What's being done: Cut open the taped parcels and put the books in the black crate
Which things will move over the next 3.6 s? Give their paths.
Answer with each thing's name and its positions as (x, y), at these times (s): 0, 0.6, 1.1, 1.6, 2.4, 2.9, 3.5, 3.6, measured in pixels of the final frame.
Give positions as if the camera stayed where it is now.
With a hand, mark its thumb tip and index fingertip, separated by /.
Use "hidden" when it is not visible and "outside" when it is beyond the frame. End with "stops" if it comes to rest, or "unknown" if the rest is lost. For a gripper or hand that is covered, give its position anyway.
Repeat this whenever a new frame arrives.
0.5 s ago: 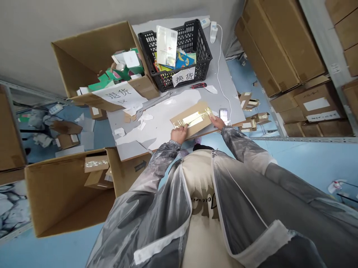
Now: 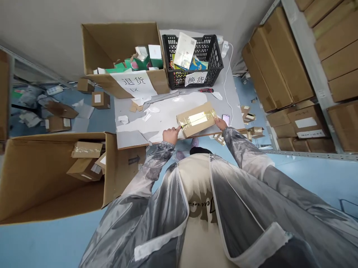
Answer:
taped cardboard parcel: (197, 120) (192, 120) (191, 118) (193, 112) (188, 114) (188, 115) (191, 117) (190, 117)
black and yellow utility knife: (178, 130) (168, 136) (170, 131) (172, 124) (165, 125) (167, 125) stops
left hand: (175, 132)/(179, 127) (168, 141)/(168, 135) (170, 134)/(168, 130) (173, 126)/(170, 124) (166, 127)/(164, 124) (168, 128)/(167, 124) (169, 131)/(168, 127) (169, 130)/(168, 127)
right hand: (213, 115)/(213, 121) (199, 119)/(201, 108) (185, 124)/(180, 112) (184, 115)/(182, 107) (182, 107)/(182, 107) (181, 106)/(182, 106) (184, 120)/(186, 124) (181, 120)/(183, 122)

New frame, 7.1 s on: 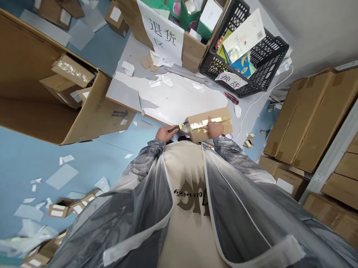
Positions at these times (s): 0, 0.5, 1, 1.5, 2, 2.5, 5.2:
taped cardboard parcel: (209, 125) (214, 122) (214, 122) (210, 127) (210, 126) (209, 135) (210, 116)
black and yellow utility knife: (176, 128) (180, 126) (183, 125) (181, 133) (177, 131) (181, 128) hidden
right hand: (199, 127)/(210, 116) (205, 122)/(202, 123) (202, 124)/(199, 109) (205, 118)/(205, 116) (207, 115)/(209, 112) (196, 146)/(201, 132) (230, 125)/(226, 122)

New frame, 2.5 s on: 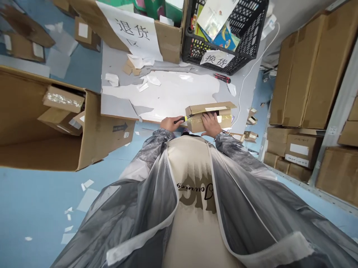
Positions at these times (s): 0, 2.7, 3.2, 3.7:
taped cardboard parcel: (210, 118) (205, 99) (202, 96) (199, 91)
black and yellow utility knife: (181, 120) hidden (171, 105) hidden
red wrapped book pack: hidden (210, 101) (208, 96) (204, 89)
right hand: (201, 133)/(201, 118) (228, 101)/(223, 100) (225, 96)/(222, 96) (221, 93)/(218, 92)

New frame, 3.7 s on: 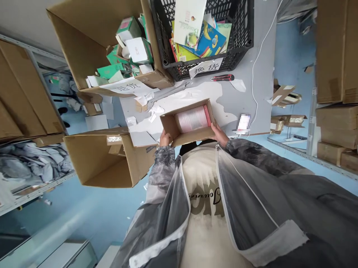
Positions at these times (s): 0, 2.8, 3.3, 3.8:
taped cardboard parcel: (189, 124) (168, 127) (171, 119) (167, 132)
left hand: (170, 134)/(170, 126) (158, 135)/(151, 137) unknown
right hand: (209, 123)/(209, 117) (184, 132)/(191, 140) (180, 143)/(185, 136) (178, 149)/(187, 147)

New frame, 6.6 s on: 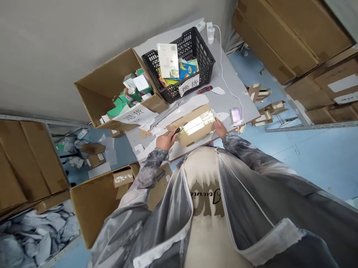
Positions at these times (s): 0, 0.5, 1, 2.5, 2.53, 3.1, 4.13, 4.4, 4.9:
taped cardboard parcel: (194, 125) (187, 118) (191, 114) (175, 124) (174, 125) (164, 127) (169, 137) (170, 136) (175, 140)
black and yellow utility knife: (177, 131) (187, 114) (194, 111) (159, 140) (158, 140) (156, 140) (156, 143) (158, 145) (162, 156)
left hand: (177, 134)/(176, 128) (183, 120)/(184, 112) (192, 114)/(195, 108) (153, 144)/(160, 137) (153, 145)/(159, 137) (155, 144)/(157, 139) (156, 146)/(156, 140) (158, 148)/(158, 141) (161, 158)/(161, 152)
right hand: (213, 120)/(211, 117) (202, 105)/(201, 103) (206, 105)/(204, 102) (187, 116)/(186, 105) (184, 118)/(181, 108) (170, 127)/(158, 116) (164, 133)/(164, 124) (165, 135)/(166, 124) (170, 137)/(172, 128)

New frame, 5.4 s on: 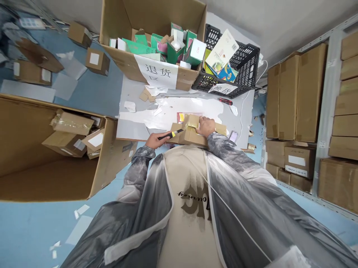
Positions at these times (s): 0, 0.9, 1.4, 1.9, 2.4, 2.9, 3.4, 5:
taped cardboard parcel: (197, 132) (200, 134) (202, 131) (206, 130) (209, 130) (208, 130) (207, 133) (230, 117)
black and yellow utility knife: (169, 135) (180, 139) (181, 131) (181, 132) (182, 131) (182, 128) (181, 139) (203, 128)
left hand: (171, 136)/(171, 132) (179, 143)/(178, 143) (181, 133)/(182, 127) (182, 134)/(182, 131) (184, 133)/(184, 129) (183, 129)/(182, 127) (184, 142)/(182, 137) (206, 129)/(202, 131)
right hand: (196, 127)/(200, 118) (202, 130)/(206, 125) (203, 129)/(207, 124) (201, 129)/(205, 125) (203, 130)/(201, 131) (191, 141)/(195, 129) (191, 146)/(195, 134) (244, 112)/(237, 115)

